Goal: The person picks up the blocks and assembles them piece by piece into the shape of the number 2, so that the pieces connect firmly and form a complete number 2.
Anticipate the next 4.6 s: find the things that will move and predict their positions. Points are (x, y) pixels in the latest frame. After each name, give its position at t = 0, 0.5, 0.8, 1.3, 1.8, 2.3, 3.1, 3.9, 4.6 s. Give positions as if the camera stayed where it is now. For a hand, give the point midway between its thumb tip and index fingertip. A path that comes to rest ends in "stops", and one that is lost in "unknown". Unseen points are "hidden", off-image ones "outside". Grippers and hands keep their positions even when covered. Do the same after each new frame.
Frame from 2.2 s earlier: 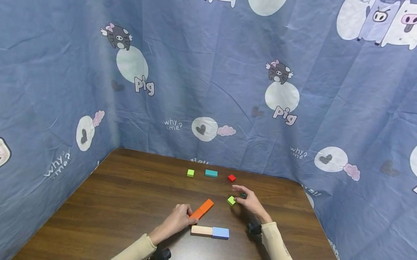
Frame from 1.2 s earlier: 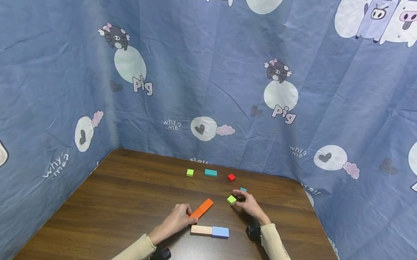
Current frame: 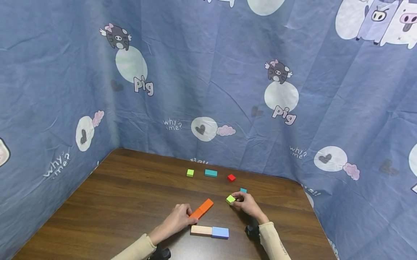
lime green square block: (231, 199) (229, 199) (227, 198) (225, 198) (223, 198) (219, 198) (217, 198) stops
right hand: (225, 199) (224, 199) (222, 198) (220, 198) (218, 197) (215, 198) (212, 197) stops

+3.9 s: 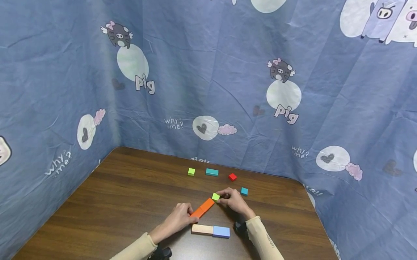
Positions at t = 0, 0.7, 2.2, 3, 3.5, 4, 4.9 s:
right hand: (211, 197) (211, 197) (220, 194) (232, 190) (237, 187) (239, 186) (239, 191)

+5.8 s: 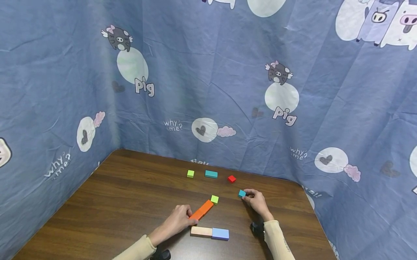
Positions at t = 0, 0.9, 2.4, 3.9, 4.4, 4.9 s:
teal square block: (242, 194) (239, 193) (231, 192) (223, 192) (220, 192) (218, 192)
right hand: (237, 194) (234, 193) (227, 191) (219, 191) (216, 191) (215, 190)

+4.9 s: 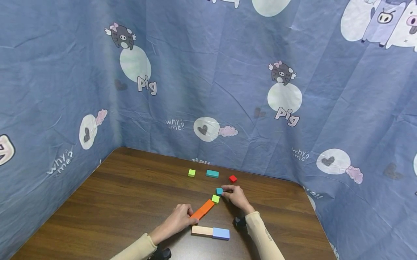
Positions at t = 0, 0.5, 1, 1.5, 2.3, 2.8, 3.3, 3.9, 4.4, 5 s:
right hand: (216, 189) (214, 190) (214, 190) (214, 191) (213, 190) (216, 190) (225, 185) (233, 178) (231, 176) (229, 177)

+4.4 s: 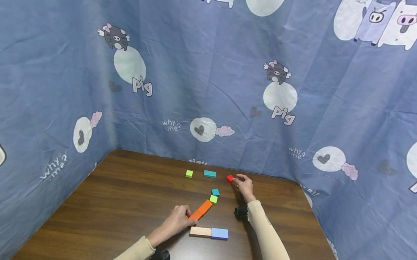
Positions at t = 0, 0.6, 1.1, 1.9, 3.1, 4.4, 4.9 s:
red square block: (230, 178) (230, 178) (231, 179) (231, 179) (231, 180) (222, 183) (220, 183)
right hand: (229, 176) (226, 177) (227, 178) (227, 179) (228, 179) (218, 181) (217, 181)

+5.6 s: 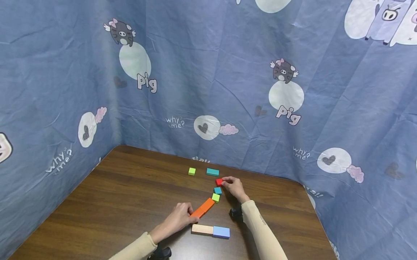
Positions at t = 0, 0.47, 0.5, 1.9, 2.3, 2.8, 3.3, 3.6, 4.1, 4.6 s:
left hand: (189, 217) (189, 217) (189, 217) (189, 217) (189, 216) (188, 216) (190, 209) (189, 198) (193, 181) (199, 171)

